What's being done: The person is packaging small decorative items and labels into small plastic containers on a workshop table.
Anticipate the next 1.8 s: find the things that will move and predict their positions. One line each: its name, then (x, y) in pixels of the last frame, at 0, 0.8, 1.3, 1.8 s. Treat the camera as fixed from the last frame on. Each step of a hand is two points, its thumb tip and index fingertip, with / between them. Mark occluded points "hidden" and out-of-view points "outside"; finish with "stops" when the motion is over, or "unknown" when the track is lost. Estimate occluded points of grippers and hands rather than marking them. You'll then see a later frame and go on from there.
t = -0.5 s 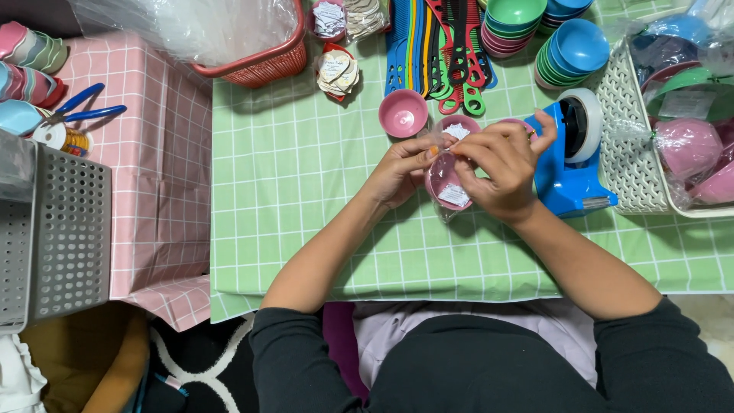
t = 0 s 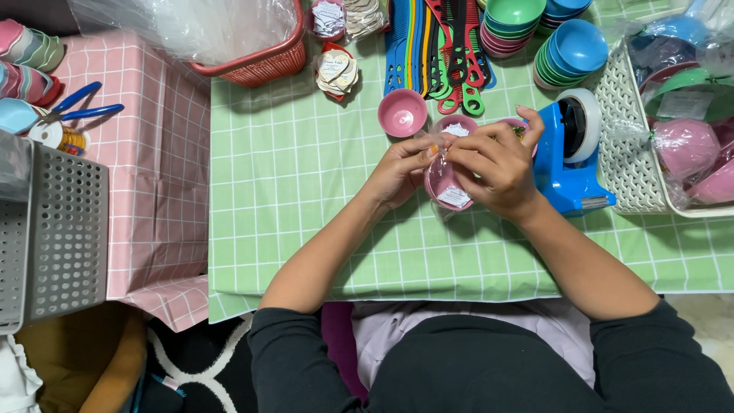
small pink bowl with label in clear plastic bag: (448, 184) (442, 191) (432, 189) (432, 180)
gold twist tie: (443, 150) (435, 168) (438, 162) (443, 151)
left hand: (438, 148)/(447, 141) (443, 157)/(438, 146) (444, 165)/(441, 154) (441, 148)/(440, 120)
right hand: (451, 148)/(449, 156) (434, 163)/(457, 136) (436, 167)/(441, 158) (439, 156)/(447, 150)

